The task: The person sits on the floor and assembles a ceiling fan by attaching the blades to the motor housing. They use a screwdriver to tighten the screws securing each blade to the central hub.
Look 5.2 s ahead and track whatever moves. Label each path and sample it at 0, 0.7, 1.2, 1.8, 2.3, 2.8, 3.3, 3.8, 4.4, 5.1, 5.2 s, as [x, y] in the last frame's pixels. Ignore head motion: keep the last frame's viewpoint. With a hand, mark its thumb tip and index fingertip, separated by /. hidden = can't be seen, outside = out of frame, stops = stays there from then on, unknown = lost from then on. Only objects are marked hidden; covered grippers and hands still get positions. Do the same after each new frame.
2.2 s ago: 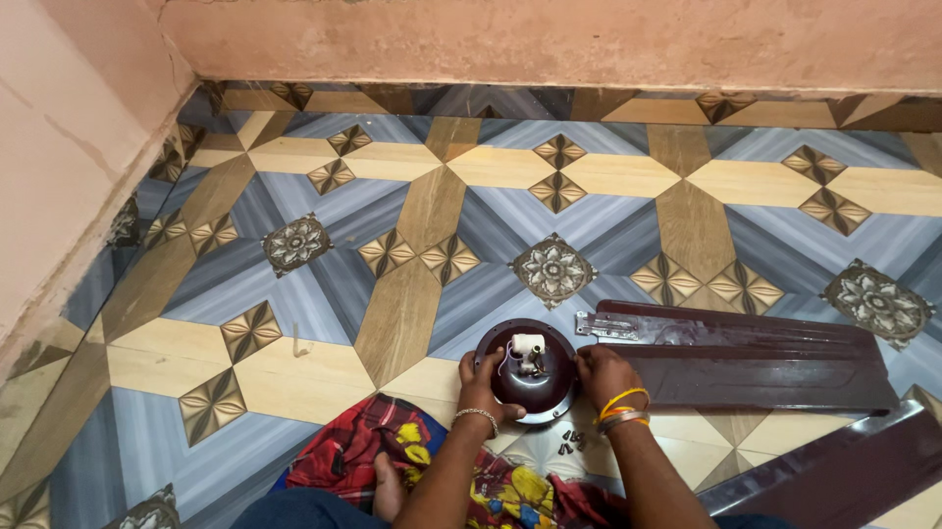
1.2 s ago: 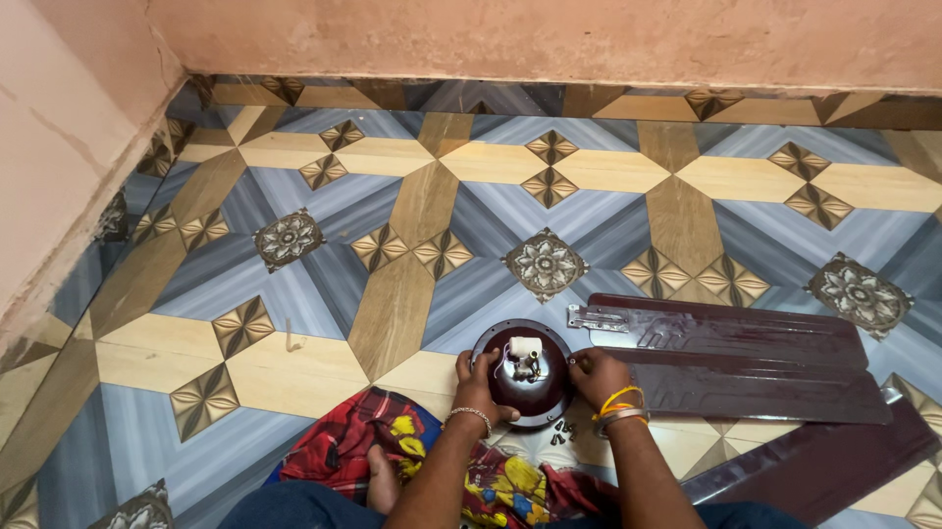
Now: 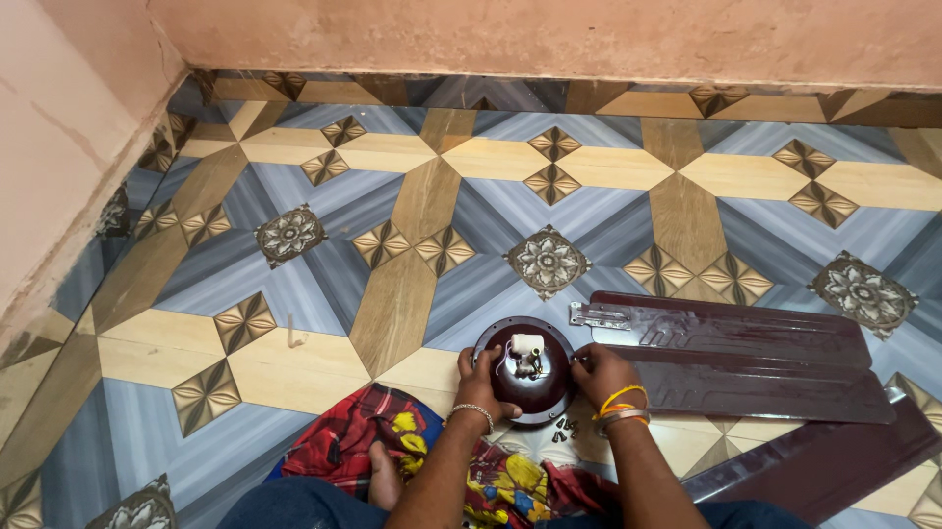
yellow-handled screwdriver: hidden hidden hidden [628, 338] [602, 340] stops
right hand: [573, 363]/[581, 354] [573, 364]/[583, 359] [571, 361]/[586, 361] [627, 335]/[624, 316] [603, 332]/[616, 314] [588, 336]/[602, 319] [583, 338]/[603, 322] [583, 337]/[600, 317] [592, 331]/[599, 318] [588, 335]/[607, 333] [583, 334]/[605, 331]

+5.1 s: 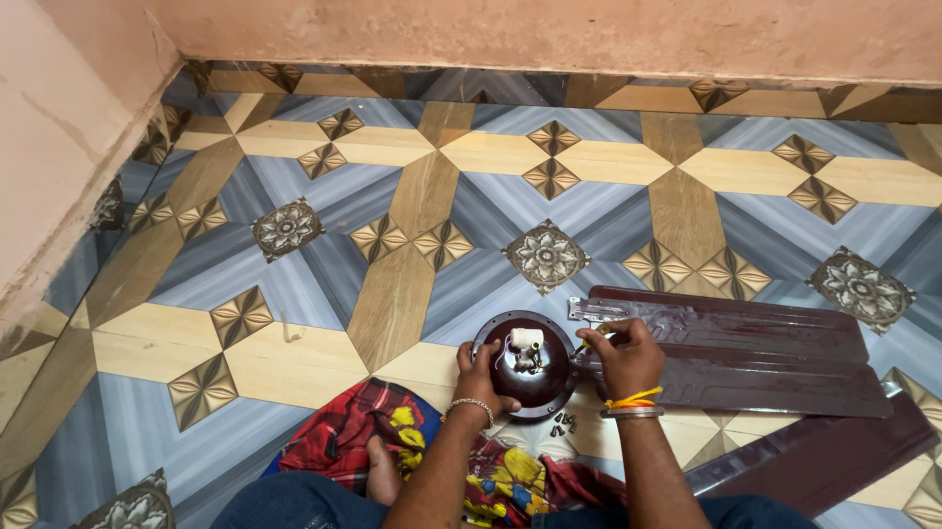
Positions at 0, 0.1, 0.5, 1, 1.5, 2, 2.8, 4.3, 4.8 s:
right hand: [587, 330]/[606, 329] [582, 330]/[605, 327] [587, 331]/[588, 311] [579, 329]/[593, 323] [591, 331]/[590, 309] [582, 328]/[593, 312] [596, 330]/[594, 307] [581, 333]/[591, 312] [581, 332]/[607, 337]

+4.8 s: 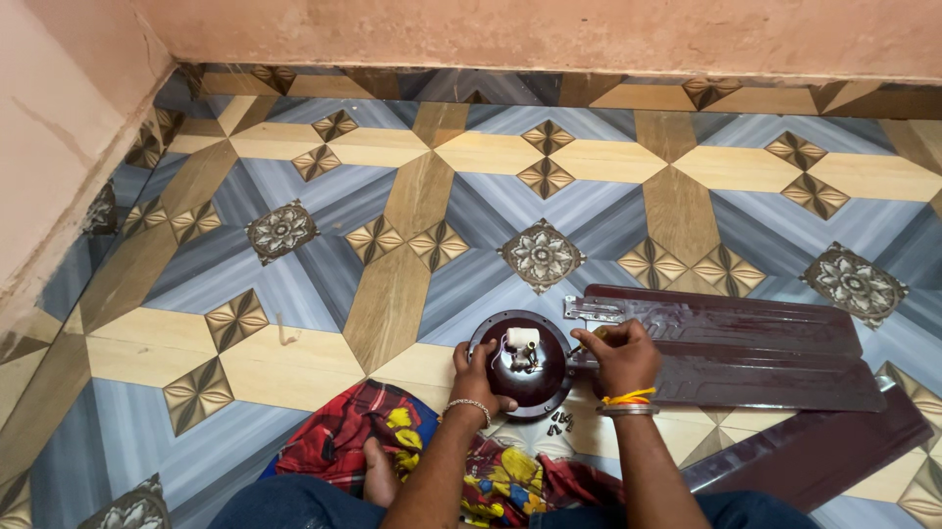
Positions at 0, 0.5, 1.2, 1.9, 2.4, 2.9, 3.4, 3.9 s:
right hand: [578, 331]/[604, 336] [585, 331]/[587, 307] [578, 328]/[600, 328] [584, 332]/[589, 318] [578, 329]/[598, 335] [581, 333]/[583, 313] [584, 330]/[595, 328] [575, 332]/[588, 320]

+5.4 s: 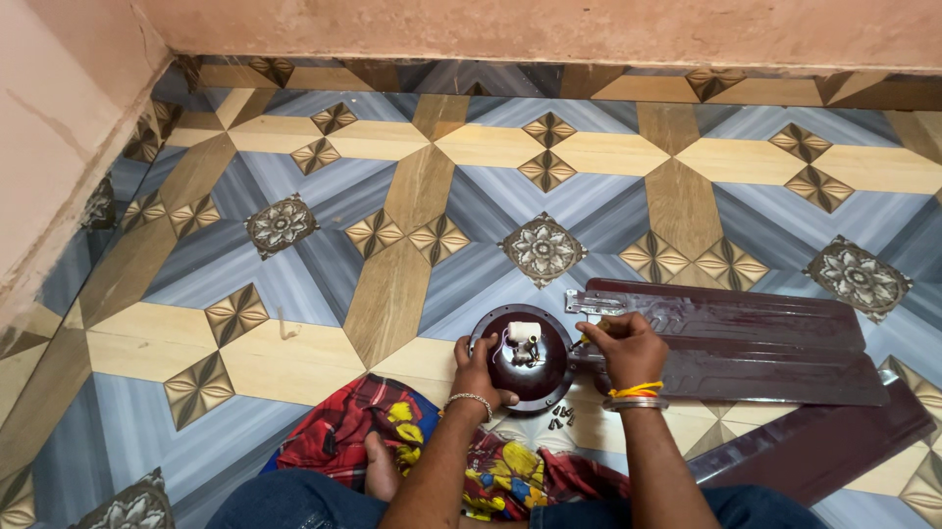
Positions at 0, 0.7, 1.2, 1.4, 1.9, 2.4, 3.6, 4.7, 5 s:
right hand: [582, 324]/[603, 325] [585, 326]/[584, 305] [580, 324]/[596, 324] [581, 323]/[591, 314] [586, 327]/[587, 307] [582, 322]/[600, 317] [582, 331]/[583, 319] [581, 326]/[604, 333] [581, 325]/[600, 328]

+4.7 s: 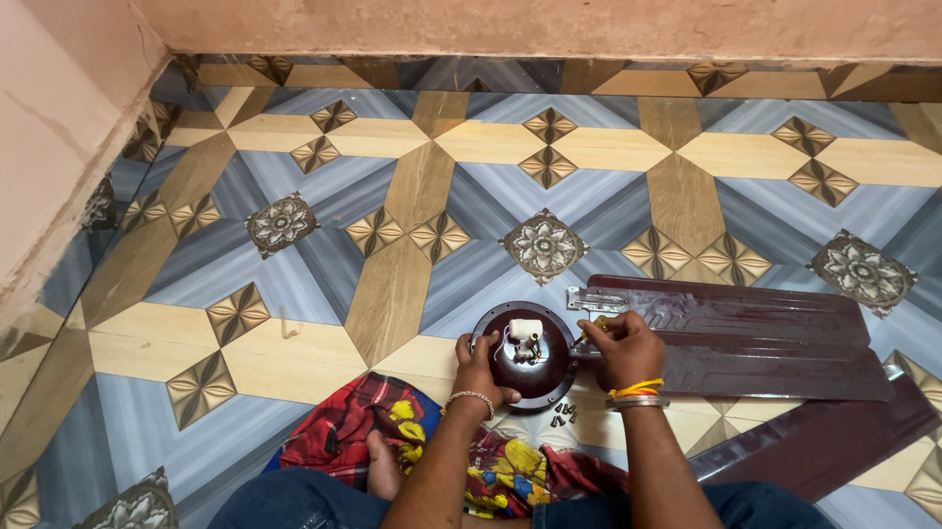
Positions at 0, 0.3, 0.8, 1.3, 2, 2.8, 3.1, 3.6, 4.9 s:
long maroon fan blade: [740, 366] [740, 366] [740, 366] [740, 366] [740, 366] [740, 366] [740, 366] [740, 366] [724, 326]
right hand: [582, 323]/[606, 330] [582, 322]/[602, 325] [591, 324]/[587, 309] [587, 324]/[591, 311] [585, 320]/[596, 312] [583, 321]/[594, 312] [584, 321]/[594, 312] [582, 321]/[594, 313] [615, 362]/[627, 368]

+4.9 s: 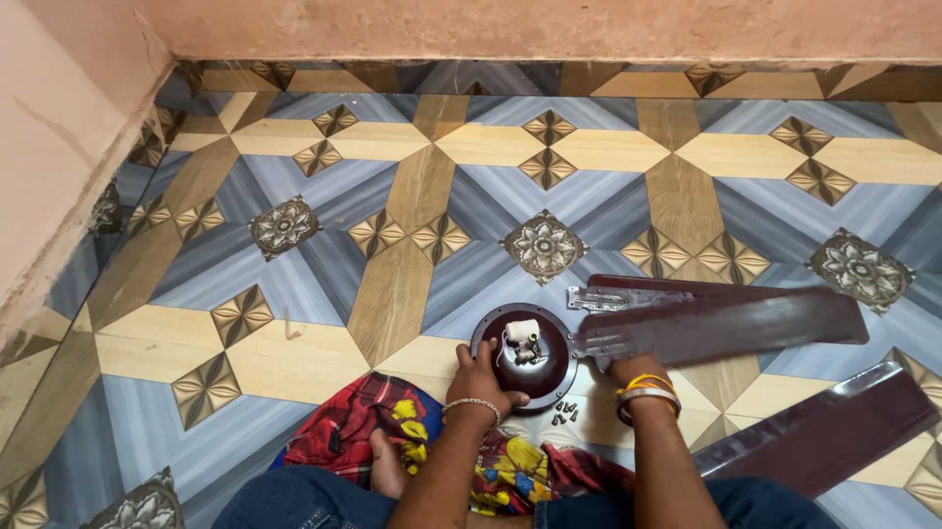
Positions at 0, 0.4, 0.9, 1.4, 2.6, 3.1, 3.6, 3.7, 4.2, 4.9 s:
round maroon fan motor housing: [523, 357] [529, 360] [539, 364] [548, 356] [532, 344] [533, 342] [532, 342] [533, 342] [530, 341] [539, 342]
long maroon fan blade: [724, 326] [621, 245] [475, 236] [361, 349] [341, 396] stops
yellow-handled screwdriver: hidden [598, 340] [600, 347] [608, 349] [596, 346] [602, 354] [586, 393] [585, 392] [578, 390] [600, 357]
left hand: [527, 403]/[491, 342] [543, 398]/[501, 362] [570, 425]/[542, 399] [565, 419]/[556, 375] [538, 404]/[547, 362] [537, 400]/[547, 361] [536, 402]/[546, 360] [537, 403]/[547, 360] [520, 401]/[514, 366] [506, 378]/[503, 358]
right hand: [616, 362]/[628, 368] [587, 342]/[596, 332] [591, 348]/[599, 342] [596, 347]/[605, 337] [583, 364]/[584, 328] [588, 357]/[599, 363] [570, 418]/[595, 406] [568, 419]/[596, 407] [570, 422]/[592, 409] [584, 375]/[595, 372]

